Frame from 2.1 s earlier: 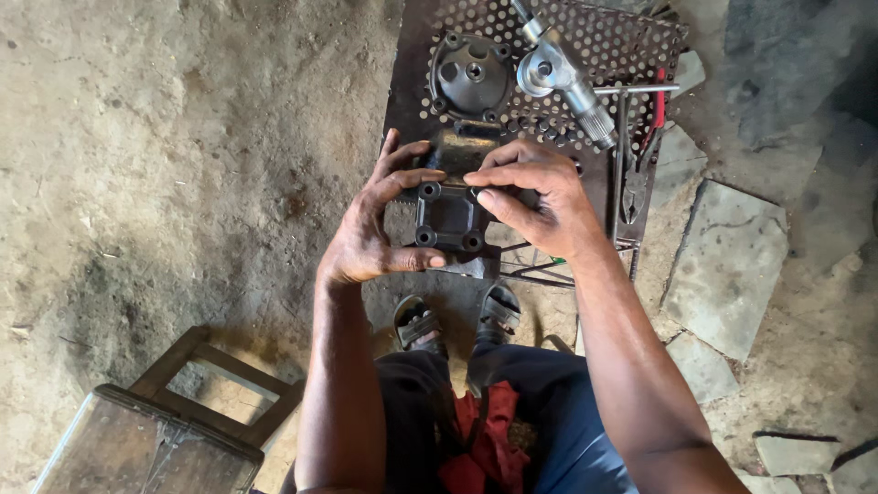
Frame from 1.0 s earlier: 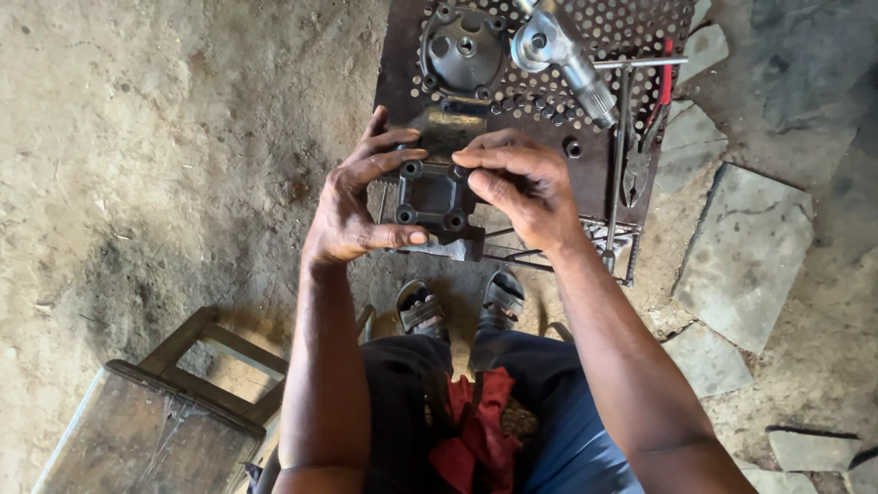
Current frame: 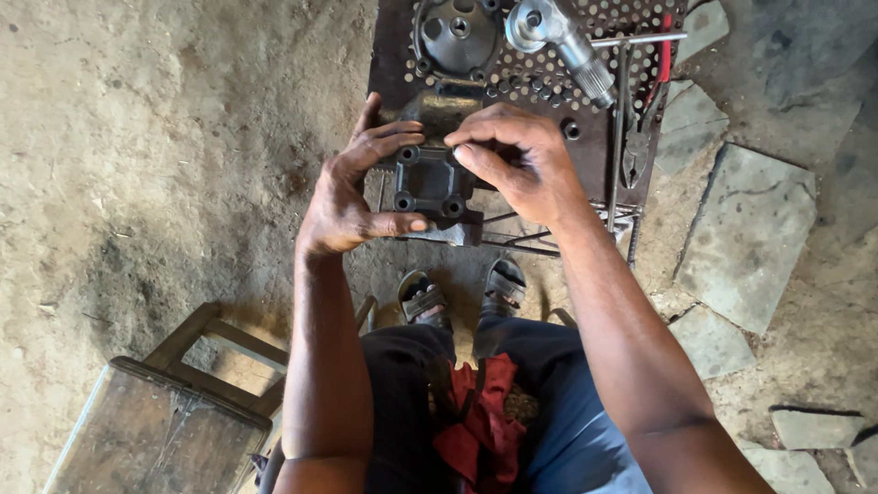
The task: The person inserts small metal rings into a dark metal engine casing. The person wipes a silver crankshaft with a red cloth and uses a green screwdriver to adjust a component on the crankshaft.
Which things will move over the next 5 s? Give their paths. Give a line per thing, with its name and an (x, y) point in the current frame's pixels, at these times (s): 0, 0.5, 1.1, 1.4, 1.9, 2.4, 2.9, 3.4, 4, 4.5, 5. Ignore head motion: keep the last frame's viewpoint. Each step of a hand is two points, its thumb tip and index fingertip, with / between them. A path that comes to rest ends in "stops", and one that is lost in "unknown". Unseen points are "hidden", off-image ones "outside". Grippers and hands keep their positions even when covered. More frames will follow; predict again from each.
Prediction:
right hand: (459, 156)/(453, 142) (469, 172)/(462, 139) (465, 165)/(460, 145) (462, 166)/(463, 152) (458, 169)/(464, 140) (459, 166)/(466, 148) (459, 167)/(461, 142) (469, 171)/(466, 142) (472, 165)/(462, 146) (470, 169)/(466, 152) (466, 166)/(467, 154)

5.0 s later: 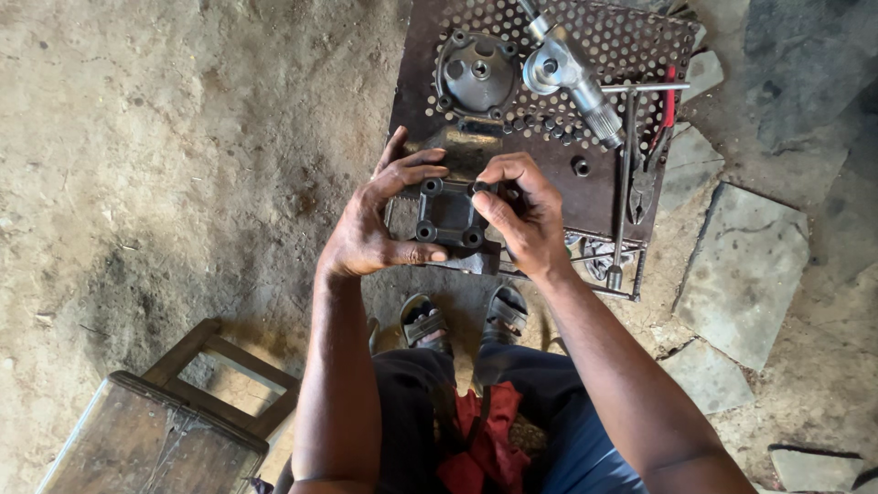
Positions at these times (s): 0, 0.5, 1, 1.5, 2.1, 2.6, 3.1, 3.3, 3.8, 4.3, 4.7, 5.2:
right hand: (481, 197)/(481, 185) (483, 199)/(479, 176) (487, 201)/(481, 172) (497, 197)/(482, 179) (481, 197)/(479, 187) (484, 200)/(482, 188) (494, 196)/(482, 184) (485, 195)/(481, 187) (482, 200)/(483, 190) (519, 166)/(520, 153) (539, 141)/(545, 110) (537, 127)/(535, 120)

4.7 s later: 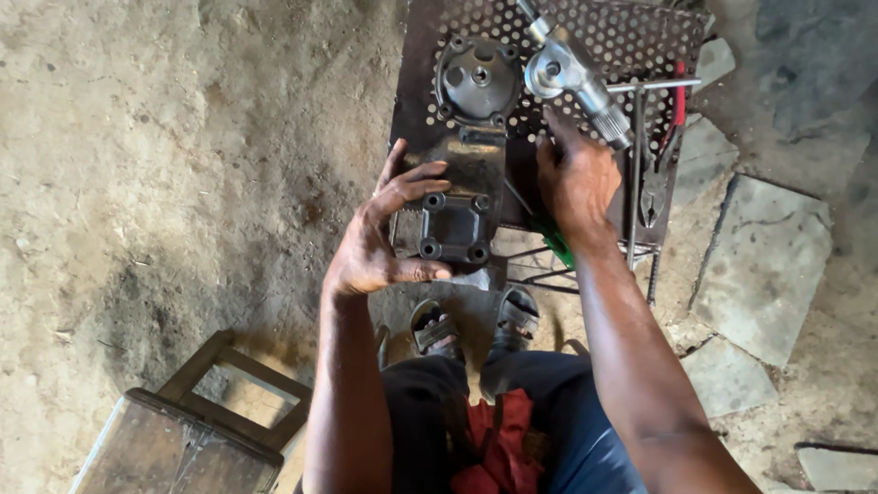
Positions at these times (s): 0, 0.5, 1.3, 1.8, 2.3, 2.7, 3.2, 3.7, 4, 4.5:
dark metal engine casing: (460, 209) (457, 208) (461, 211) (444, 227) (458, 215) stops
small dark bolt: hidden (537, 133) (486, 179) (431, 249) (433, 238) stops
left hand: (451, 279)/(445, 186) (452, 279)/(444, 188) (452, 278)/(447, 184) (455, 279)/(452, 191) (407, 266)/(433, 204) (416, 226)/(408, 206) (435, 244)/(435, 225) (441, 249)/(432, 226) (444, 256)/(426, 223) (430, 253)/(418, 223)
right hand: (543, 143)/(548, 112) (540, 129)/(538, 121) (493, 181)/(491, 175) (439, 265)/(436, 244) (436, 256)/(442, 233) (465, 257)/(490, 174) (462, 260)/(490, 158) (468, 265)/(504, 157) stops

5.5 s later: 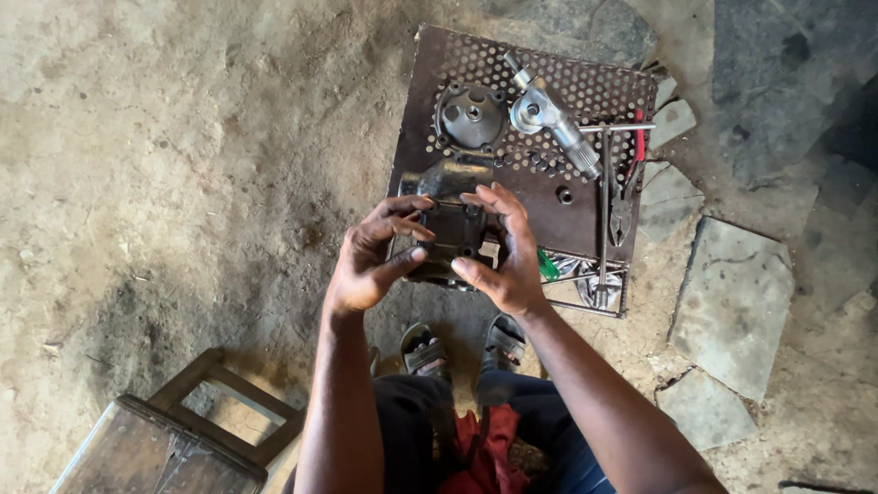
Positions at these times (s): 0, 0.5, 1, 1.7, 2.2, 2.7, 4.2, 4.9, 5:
right hand: (459, 263)/(483, 189) (458, 266)/(486, 189) (459, 267)/(485, 192) (459, 267)/(483, 194) (470, 257)/(477, 200) (478, 218)/(476, 207) (485, 213)/(475, 205) stops

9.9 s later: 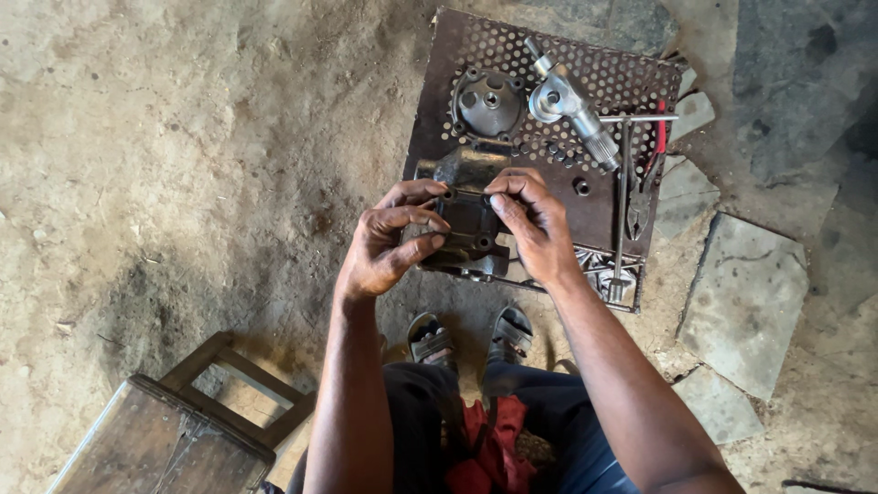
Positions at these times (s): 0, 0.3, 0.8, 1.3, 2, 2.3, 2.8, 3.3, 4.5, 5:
small dark bolt: hidden hidden hidden hidden hidden hidden (439, 167) (442, 183) stops
small dark bolt: hidden hidden hidden hidden hidden (553, 148) (510, 190) (541, 213) (487, 238) (485, 235)
left hand: (437, 244)/(443, 229) (436, 243)/(444, 228) (435, 221)/(436, 199) (425, 215)/(423, 189) (425, 214)/(426, 192) (430, 204)/(430, 188) (428, 175)/(433, 148) (444, 192)/(448, 174) (448, 191)/(452, 177) (448, 193)/(443, 181)
right hand: (494, 202)/(488, 195) (496, 202)/(493, 193) (551, 179)/(557, 165) (537, 147)/(533, 141) (525, 155)/(530, 148) (547, 155)/(547, 149) (516, 204)/(509, 188) (534, 221)/(544, 210) (490, 247)/(490, 240) (480, 246)/(490, 230)

